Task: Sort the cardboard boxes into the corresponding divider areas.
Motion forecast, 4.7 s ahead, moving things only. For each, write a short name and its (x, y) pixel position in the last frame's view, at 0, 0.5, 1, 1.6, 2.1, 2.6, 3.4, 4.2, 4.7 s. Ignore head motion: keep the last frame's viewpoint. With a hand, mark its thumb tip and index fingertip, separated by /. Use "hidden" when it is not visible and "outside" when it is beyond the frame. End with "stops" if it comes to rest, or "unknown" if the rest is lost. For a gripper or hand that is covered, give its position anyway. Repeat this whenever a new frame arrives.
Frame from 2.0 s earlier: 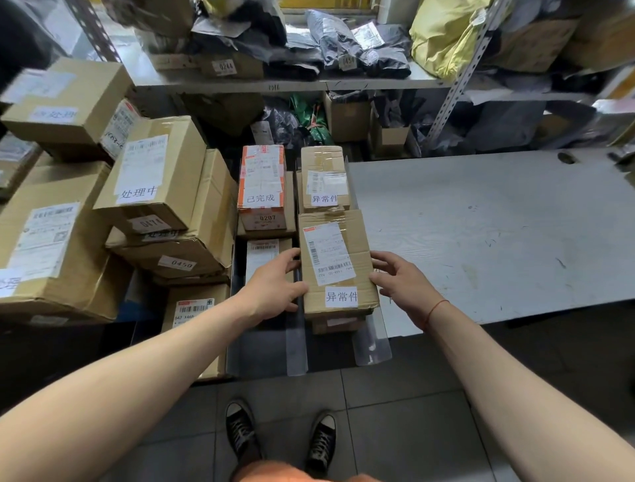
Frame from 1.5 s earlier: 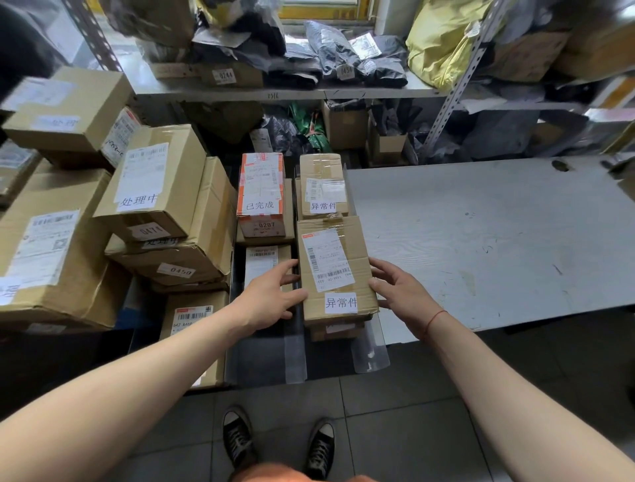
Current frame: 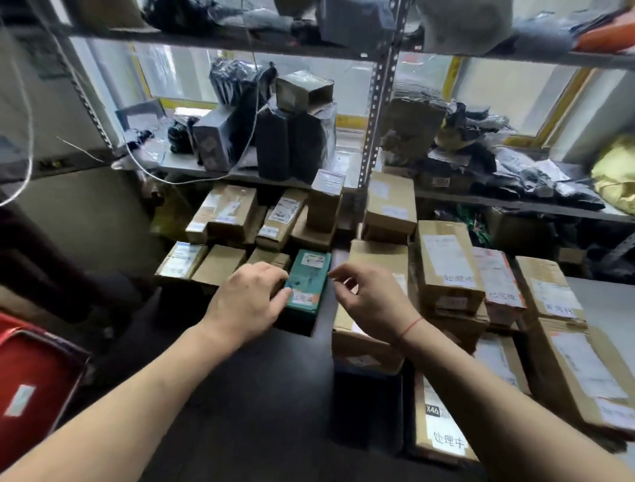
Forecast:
taped brown cardboard box labeled 处理中: (233, 211) (233, 211) (233, 211) (234, 208) (238, 205) (222, 208) (248, 239) (379, 230) (479, 224)
left hand: (287, 289)/(284, 277) (197, 256)/(195, 246) (183, 226)/(182, 214) (216, 227)/(206, 200) (211, 225)/(208, 203) (192, 231)/(188, 195) (216, 268)/(219, 230) (355, 276)/(354, 223) (480, 259)/(472, 216)
right hand: (335, 282)/(329, 276) (251, 248)/(252, 244) (218, 229)/(221, 224) (226, 216)/(235, 213) (231, 218)/(245, 212) (220, 220)/(231, 214) (245, 259)/(262, 234) (397, 274)/(420, 232) (521, 262)/(518, 224)

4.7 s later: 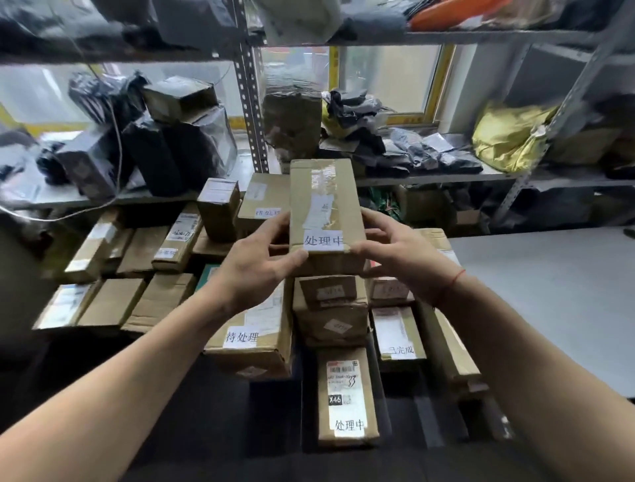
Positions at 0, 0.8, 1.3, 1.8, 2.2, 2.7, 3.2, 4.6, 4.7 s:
left hand: (307, 253)/(300, 211) (306, 246)/(300, 218) (303, 240)/(292, 214) (270, 244)/(271, 226) (195, 278)/(194, 266) (68, 302)/(75, 285) (49, 290)/(47, 277) (68, 279)/(69, 259) (62, 279)/(66, 263)
right hand: (349, 247)/(350, 209) (341, 241)/(344, 220) (337, 236)/(350, 221) (327, 220)/(323, 216) (250, 262)/(250, 254) (125, 283)/(130, 274) (97, 273)/(106, 261) (78, 269)/(91, 263) (74, 272)/(88, 264)

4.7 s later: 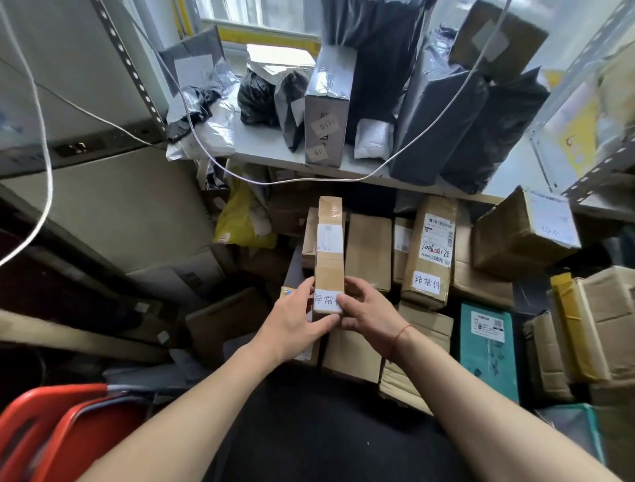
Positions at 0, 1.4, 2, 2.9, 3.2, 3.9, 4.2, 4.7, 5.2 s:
long narrow cardboard box labeled 异常件: (329, 255) (527, 346) outside outside outside outside outside outside outside
left hand: (335, 314)/(326, 282) (568, 440)/(572, 368) outside outside outside outside outside outside outside
right hand: (336, 298)/(338, 280) outside/(611, 395) outside outside outside outside outside outside outside

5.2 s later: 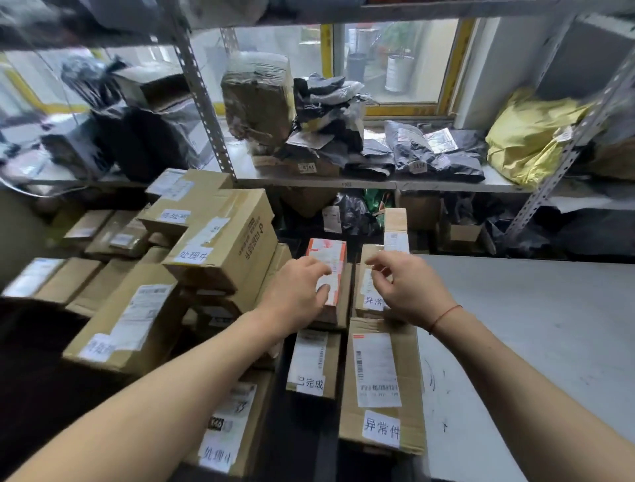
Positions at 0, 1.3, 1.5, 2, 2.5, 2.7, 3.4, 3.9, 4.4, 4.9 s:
oblong cardboard box with handwritten number, labeled 异常件: (132, 237) (132, 237) (132, 237) (132, 237) (135, 217) (139, 218) (98, 217) (56, 219) (26, 234) (19, 224)
left hand: (328, 282)/(330, 266) outside outside (46, 246)/(57, 236) (105, 234)/(112, 231) (109, 238)/(115, 238) (52, 248)/(67, 227) (15, 235)/(14, 211) outside outside
right hand: (373, 269)/(366, 261) (7, 289)/(26, 276) (9, 276)/(26, 269) (74, 247)/(91, 242) (109, 238)/(124, 236) (111, 238)/(128, 235) (70, 241)/(93, 232) (27, 253)/(45, 223) outside/(15, 240) outside/(5, 230)

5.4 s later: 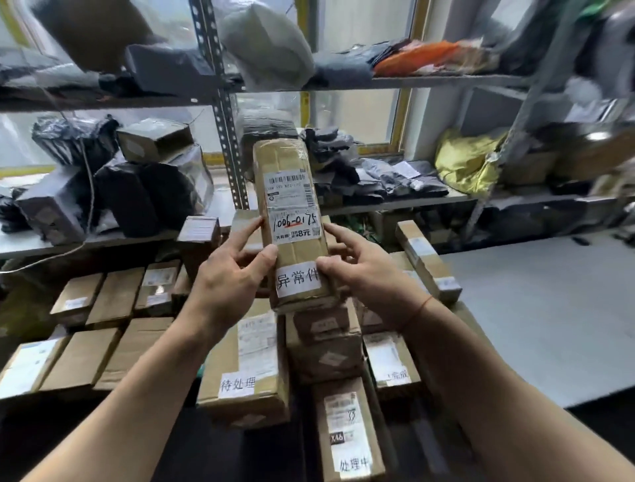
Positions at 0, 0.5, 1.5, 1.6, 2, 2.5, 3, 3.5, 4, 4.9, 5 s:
oblong cardboard box with handwritten number, labeled 异常件: (295, 224) (404, 218) (412, 253) (413, 255) (415, 255) (410, 256) (409, 260) (405, 262) stops
left hand: (272, 246)/(261, 212) (410, 235)/(391, 205) (440, 254)/(415, 244) (440, 259)/(416, 246) (432, 262)/(411, 244) (439, 271)/(406, 253) (414, 280)/(411, 275) (411, 275)/(402, 269) (414, 271)/(398, 262) (390, 300)/(377, 280) (358, 313)/(347, 293)
right hand: (319, 261)/(316, 224) (432, 246)/(428, 221) (444, 269)/(436, 258) (447, 270)/(438, 258) (446, 270)/(439, 260) (449, 272)/(442, 266) (450, 273)/(441, 265) (450, 272)/(444, 265) (453, 265)/(449, 255) (410, 293)/(400, 285) (389, 302)/(379, 295)

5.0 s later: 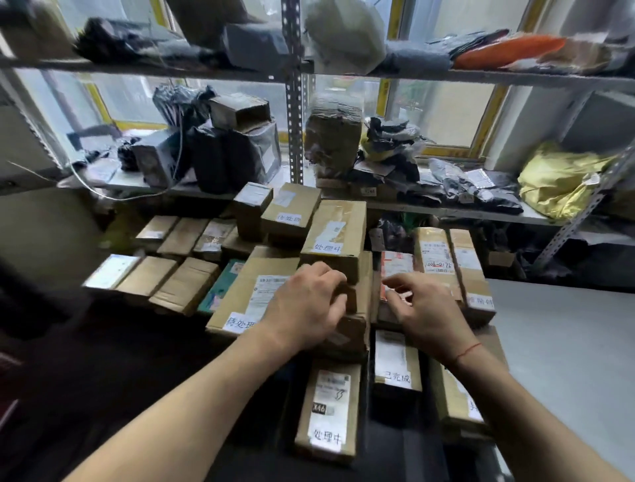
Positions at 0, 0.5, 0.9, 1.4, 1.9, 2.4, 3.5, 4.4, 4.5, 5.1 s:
teal box labeled 已完成: (221, 286) (221, 286) (221, 286) (221, 286) (221, 281) (198, 268) (167, 243) (294, 203) (333, 204) (433, 229)
left hand: (348, 289)/(346, 270) (213, 278)/(216, 263) (155, 273)/(159, 262) (183, 287)/(190, 276) (203, 298)/(206, 295) (174, 272)/(169, 270) (132, 249)/(143, 223) (244, 245)/(258, 196) (282, 244)/(298, 195) (411, 247)/(416, 222)
right hand: (385, 290)/(379, 281) (242, 276)/(244, 260) (190, 267)/(196, 255) (189, 281)/(203, 274) (222, 290)/(225, 298) (206, 284)/(214, 287) (170, 257)/(185, 237) (319, 248)/(327, 206) (367, 251)/(367, 210) (454, 258)/(454, 232)

